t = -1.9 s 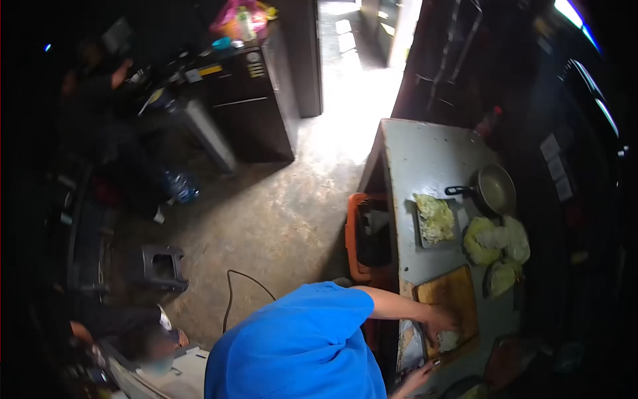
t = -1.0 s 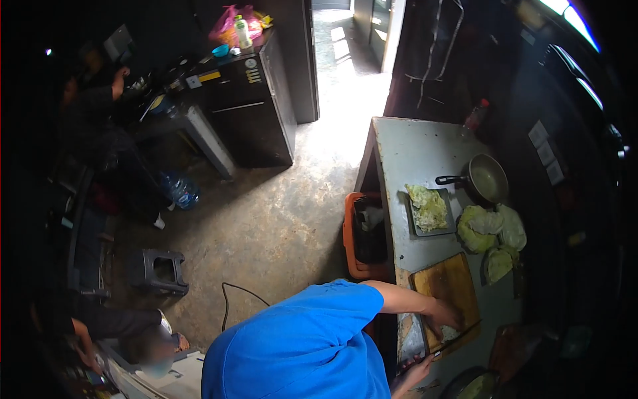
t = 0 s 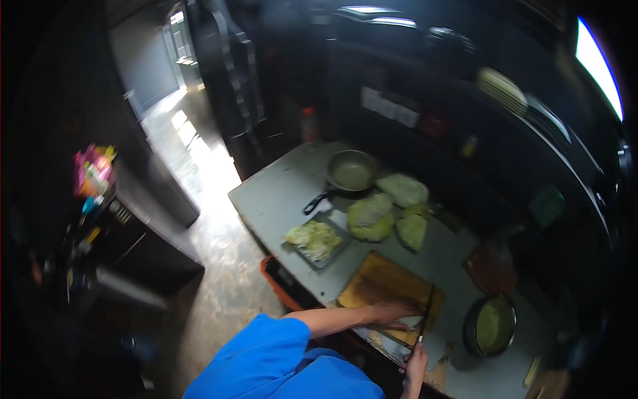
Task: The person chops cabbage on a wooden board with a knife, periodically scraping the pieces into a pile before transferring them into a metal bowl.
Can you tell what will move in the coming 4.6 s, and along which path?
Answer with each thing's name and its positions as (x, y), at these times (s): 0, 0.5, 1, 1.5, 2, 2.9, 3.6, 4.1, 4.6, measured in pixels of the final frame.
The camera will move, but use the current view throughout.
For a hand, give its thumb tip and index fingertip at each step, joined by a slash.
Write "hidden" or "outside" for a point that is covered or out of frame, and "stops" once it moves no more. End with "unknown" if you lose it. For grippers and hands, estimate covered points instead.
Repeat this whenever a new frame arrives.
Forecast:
kitchen knife with dark blade: (425, 321) (423, 325) (427, 329) (429, 338) (415, 335) (412, 327) (403, 330) (411, 330) (410, 331)
left hand: (407, 330)/(422, 312) (408, 330)/(422, 313) (413, 330)/(420, 323) (411, 324)/(416, 321) (409, 321)/(418, 306) (403, 317)/(414, 308) stops
right hand: (424, 342)/(411, 349) (414, 345)/(406, 346) (419, 349)/(407, 353) (418, 359)/(406, 365) (409, 357)/(395, 363) (405, 347)/(389, 357) (393, 346)/(382, 353) (404, 348)/(387, 361) (405, 350)/(387, 364)

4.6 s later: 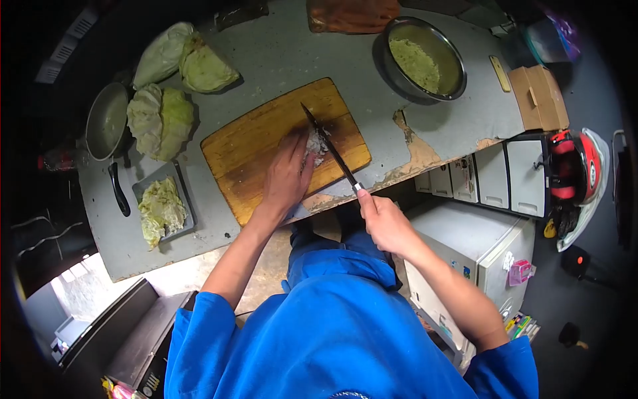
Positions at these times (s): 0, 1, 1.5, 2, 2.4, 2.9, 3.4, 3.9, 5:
kitchen knife with dark blade: (339, 162) (327, 166) (324, 167) (326, 164) (338, 155) (332, 157) (330, 153) (322, 154) (322, 145)
right hand: (361, 191)/(364, 220) (340, 202)/(341, 215) (334, 204)/(336, 221) (337, 201)/(343, 216) (360, 183)/(366, 216) (351, 187)/(358, 217) (345, 184)/(353, 209) (341, 185)/(346, 200) (346, 173)/(350, 186)

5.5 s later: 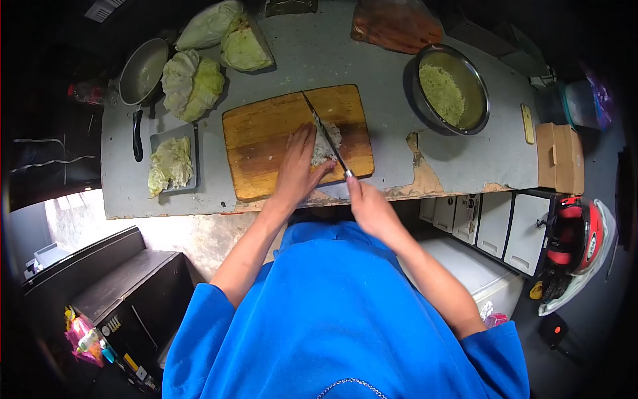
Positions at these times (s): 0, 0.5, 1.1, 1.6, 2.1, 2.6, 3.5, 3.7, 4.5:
kitchen knife with dark blade: (332, 145) (340, 144) (323, 144) (332, 157) (369, 158) (349, 157) (368, 156) (371, 157) (374, 161)
pile of finely chopped cabbage: (325, 143) (320, 143) (317, 144) (318, 143) (327, 151) (330, 150) (358, 164) stops
wooden cutting board: (298, 142) (298, 142) (298, 142) (298, 142) (298, 142) (298, 142) (315, 151) (325, 149) (324, 139)
left hand: (328, 158)/(315, 128) (317, 161)/(304, 128) (293, 159)/(282, 134) (311, 156)/(284, 133) (320, 130)/(318, 104) (318, 147)/(308, 122) (310, 159)/(295, 134) (320, 155)/(308, 130) (303, 142)/(298, 122)
right hand: (349, 176)/(352, 199) (361, 175)/(363, 201) (343, 183)/(348, 192) (346, 203)/(346, 211) (379, 201)/(373, 210) (365, 200)/(359, 215) (388, 194)/(376, 207) (389, 198)/(377, 210) (386, 203)/(385, 211)

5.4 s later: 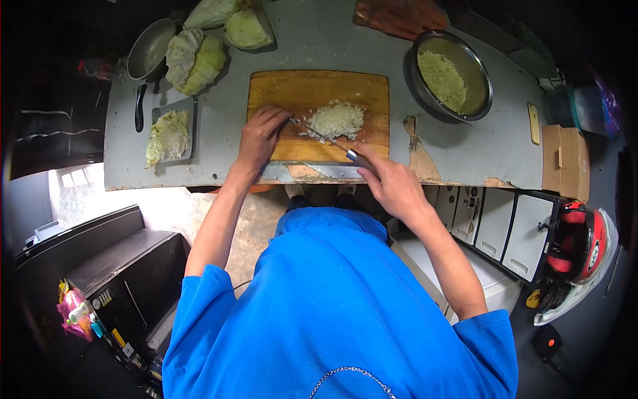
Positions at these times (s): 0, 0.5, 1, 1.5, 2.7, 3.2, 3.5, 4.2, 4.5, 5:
left hand: (283, 124)/(289, 114) (279, 120)/(287, 112) (280, 120)/(287, 112) (281, 119)/(288, 112) (288, 116)/(298, 109) (291, 115)/(300, 108) (293, 117)/(301, 109) (291, 117)/(303, 109) stops
right hand: (363, 171)/(361, 146) (352, 178)/(342, 150) (354, 174)/(344, 152) (355, 176)/(346, 152) (355, 183)/(349, 161) (350, 185)/(345, 163) (364, 178)/(355, 156) (368, 177)/(359, 155) (359, 183)/(353, 158) (370, 179)/(361, 157)

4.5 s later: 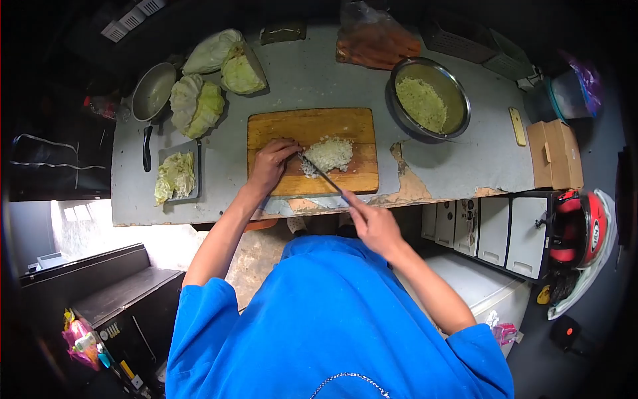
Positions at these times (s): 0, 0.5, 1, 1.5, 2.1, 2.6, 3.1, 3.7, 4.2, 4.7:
kitchen knife with dark blade: (326, 179) (331, 175) (332, 172) (331, 179) (331, 176) (335, 173) (334, 175) (334, 176) (337, 173) (339, 171)
right hand: (353, 209)/(345, 188) (362, 204)/(352, 186) (363, 202)/(354, 183) (357, 209)/(350, 190) (360, 207)/(352, 190) (365, 202)/(357, 184) (364, 203)/(356, 184) (363, 205)/(355, 187) (368, 201)/(359, 184) (372, 201)/(364, 184)

